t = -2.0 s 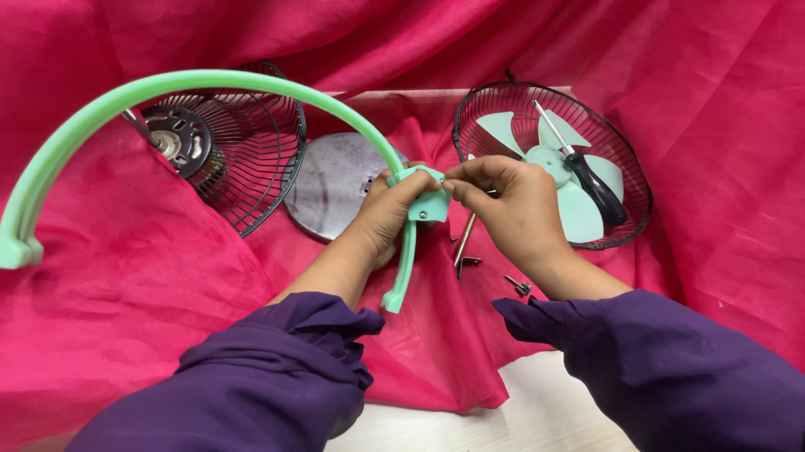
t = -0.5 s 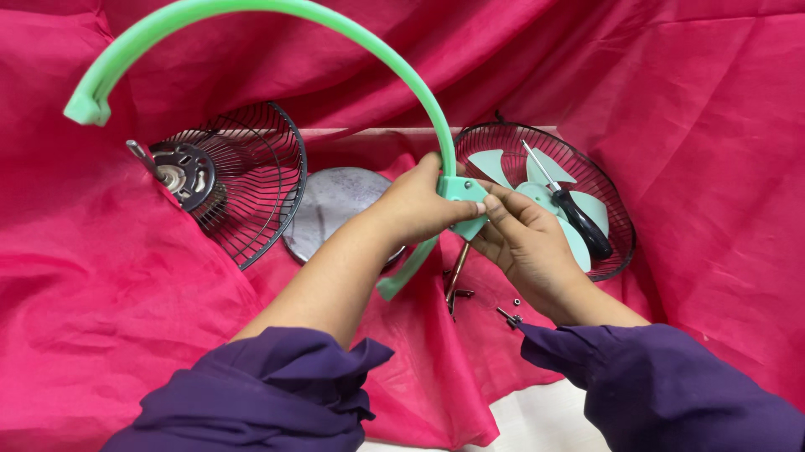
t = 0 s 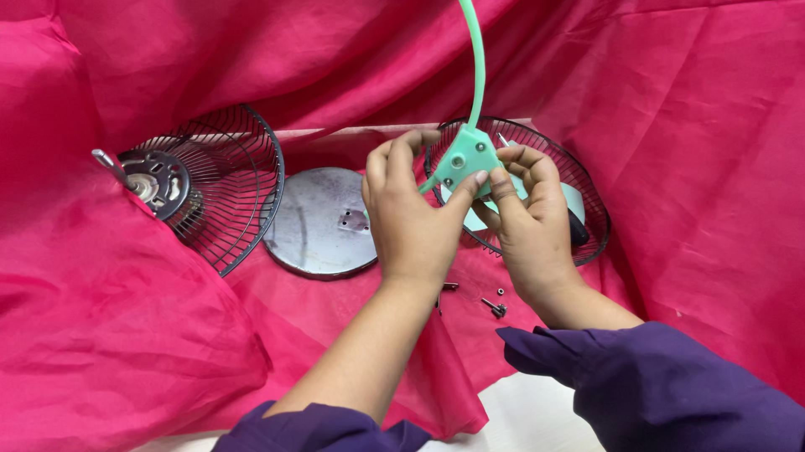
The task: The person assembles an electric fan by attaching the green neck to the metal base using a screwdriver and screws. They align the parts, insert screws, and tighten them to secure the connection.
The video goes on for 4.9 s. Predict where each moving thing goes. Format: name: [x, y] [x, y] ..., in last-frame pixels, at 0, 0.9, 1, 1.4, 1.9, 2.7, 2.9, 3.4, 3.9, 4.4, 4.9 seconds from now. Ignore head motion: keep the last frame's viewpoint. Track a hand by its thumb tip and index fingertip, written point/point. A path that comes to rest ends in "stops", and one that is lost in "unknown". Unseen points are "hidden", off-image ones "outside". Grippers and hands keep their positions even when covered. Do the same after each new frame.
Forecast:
green curved plastic fan neck: [465, 153] [445, 196] [446, 198] [431, 202] [402, 215] [408, 218] [409, 218] [415, 222] [412, 216] [430, 201] [440, 192]
small metal screw: hidden hidden hidden hidden hidden hidden hidden hidden [454, 238] [449, 220] [461, 215]
left hand: [478, 182]/[430, 143] [438, 199]/[440, 203] [438, 199]/[442, 206] [427, 212]/[427, 211] [396, 228]/[384, 212] [402, 229]/[389, 213] [402, 229]/[390, 214] [406, 234]/[395, 220] [404, 225]/[387, 215] [434, 220]/[406, 201] [449, 212]/[418, 184]
right hand: [500, 173]/[502, 161] [458, 238]/[480, 242] [464, 235]/[477, 238] [459, 246]/[453, 238] [436, 330]/[422, 278] [482, 301]/[465, 277] [479, 300]/[475, 287] [502, 300]/[484, 296] [464, 262]/[461, 249] [462, 224]/[456, 211] [464, 213]/[463, 203]

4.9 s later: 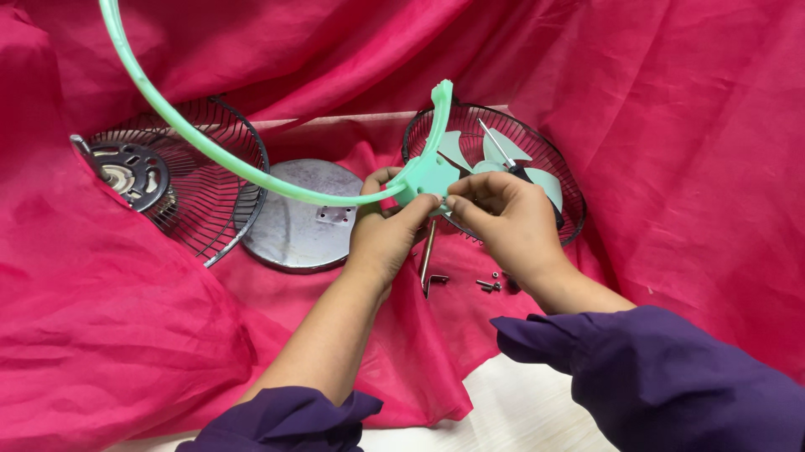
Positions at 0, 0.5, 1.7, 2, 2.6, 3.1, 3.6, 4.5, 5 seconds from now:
green curved plastic fan neck: [425, 178] [424, 134] [432, 179] [429, 161] [446, 100] [416, 135] [412, 139] [422, 146] [417, 147]
small metal screw: [447, 201] [453, 155] hidden hidden hidden [462, 135] [449, 143] hidden hidden
left hand: [435, 199]/[403, 170] [434, 156]/[400, 127] [466, 172]/[418, 148] [457, 149]/[425, 144] [477, 114]/[451, 73] [441, 121]/[420, 116] [442, 125]/[414, 127] [457, 144]/[411, 132] [451, 141]/[410, 131]
right hand: [450, 199]/[449, 189] [471, 157]/[459, 149] [447, 210]/[461, 171] [448, 188]/[459, 141] [494, 106]/[480, 81] [476, 141]/[480, 109] [459, 150]/[454, 133] [459, 152]/[452, 143] [458, 158]/[449, 150]

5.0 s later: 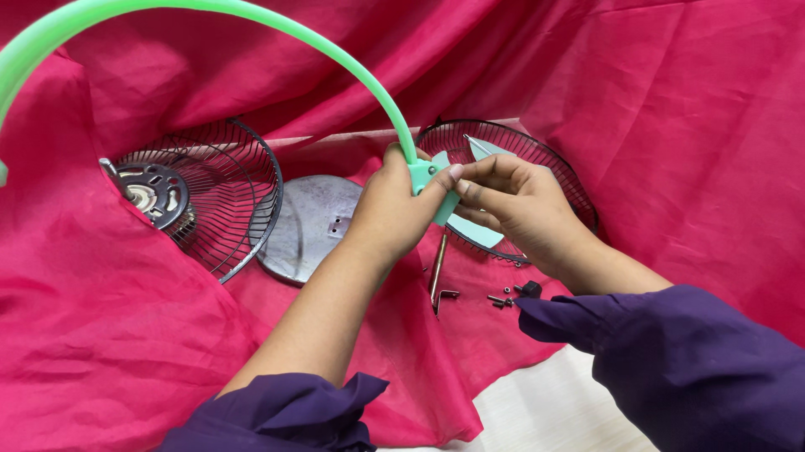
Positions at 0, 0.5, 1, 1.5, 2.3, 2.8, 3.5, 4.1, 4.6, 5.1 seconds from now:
green curved plastic fan neck: [425, 175] [433, 175] [454, 137] [444, 177] [422, 171] [394, 201] stops
black-handled screwdriver: [515, 185] [515, 185] [515, 185] [515, 185] [515, 185] [515, 185] [515, 185] [515, 185] [515, 185] [506, 199]
left hand: [459, 168]/[418, 159] [466, 168]/[438, 152] [470, 159]/[410, 167] [434, 143]/[440, 180] [413, 171]/[414, 196] [390, 210]/[388, 222] [385, 213]/[384, 217] [385, 220]/[387, 224] [386, 219]/[386, 225] [383, 212]/[381, 226]
right hand: [466, 184]/[457, 177] [469, 189]/[460, 171] [480, 167]/[521, 147] [458, 206]/[488, 196] [464, 227]/[476, 196] [476, 257]/[480, 230] [469, 254]/[463, 219] [470, 257]/[468, 205] [513, 237]/[505, 194] [511, 237]/[527, 195]

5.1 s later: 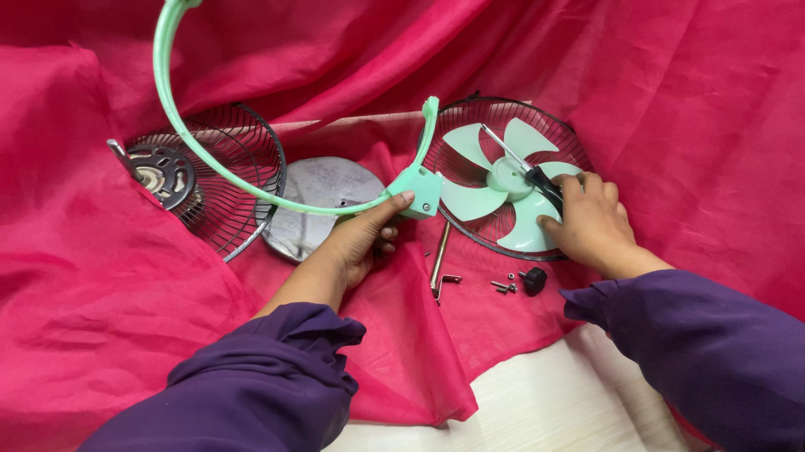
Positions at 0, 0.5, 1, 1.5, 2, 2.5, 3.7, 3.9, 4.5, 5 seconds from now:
black-handled screwdriver: [537, 177] [532, 171] [540, 149] [549, 167] [538, 166] [541, 156] [520, 173] [519, 174] [480, 163] [489, 177]
left hand: [408, 194]/[407, 209] [408, 196]/[406, 208] [407, 190]/[400, 205] [405, 180]/[401, 196] [410, 187]/[404, 201] [414, 189]/[410, 204] [409, 188]/[403, 195] stops
right hand: [542, 223]/[561, 178] [560, 196]/[579, 161] [591, 120]/[614, 106] [590, 119]/[646, 75] [576, 149]/[634, 118] [567, 134]/[639, 83] [553, 150]/[632, 100] [552, 149]/[630, 98] [559, 99]/[579, 38] [543, 97]/[591, 99]

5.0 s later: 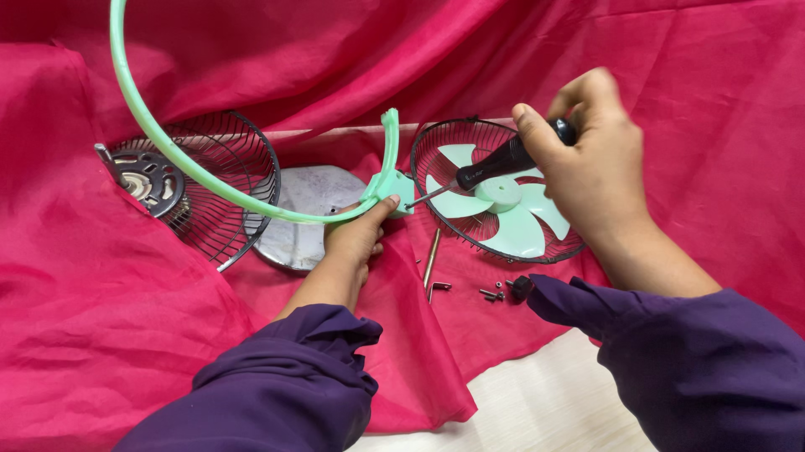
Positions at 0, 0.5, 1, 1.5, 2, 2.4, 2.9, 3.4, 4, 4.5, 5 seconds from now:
green curved plastic fan neck: [390, 190] [394, 186] [407, 194] [395, 191] [389, 188] [394, 197] [391, 193] [388, 193] [386, 198] stops
black-handled screwdriver: [481, 171] [498, 177] [492, 197] [496, 216] [484, 226] [477, 236] [480, 247] [477, 239] [477, 255] [476, 252] [474, 266]
left hand: [396, 200]/[387, 200] [402, 197]/[393, 199] [414, 213]/[390, 199] [402, 203]/[392, 201] [394, 201]/[387, 210] [403, 211]/[389, 198] [399, 207]/[378, 195] [393, 202]/[378, 194] [393, 207]/[370, 196] [396, 214]/[372, 201] [397, 215]/[371, 203]
right hand: [518, 112]/[561, 115] [531, 174]/[541, 146] [515, 211]/[525, 181] [516, 238]/[502, 205] [487, 244]/[500, 229] [481, 241]/[500, 248] [491, 268]/[498, 240] [487, 259]/[489, 228] [489, 246]/[491, 263] [477, 258]/[496, 266] [462, 285]/[482, 270]

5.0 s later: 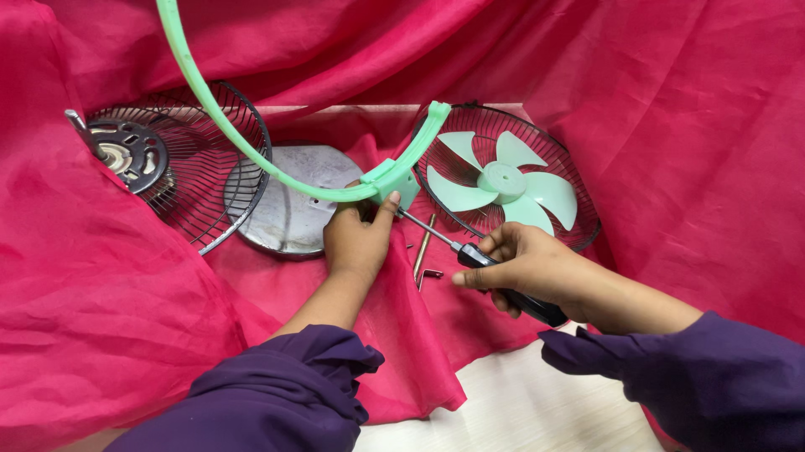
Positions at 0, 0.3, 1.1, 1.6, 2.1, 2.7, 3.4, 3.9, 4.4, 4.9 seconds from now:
black-handled screwdriver: [474, 257] [471, 255] [473, 254] [478, 250] [473, 241] [482, 237] [470, 245] [480, 235] [475, 242] [481, 232]
right hand: [461, 277]/[482, 262] [462, 257]/[473, 271] [464, 253]/[486, 260] [458, 274]/[488, 252] [466, 242]/[495, 265] [484, 256]/[498, 225] [459, 242]/[478, 266] [466, 244]/[486, 245] [479, 263]/[486, 232] [472, 249]/[486, 226]

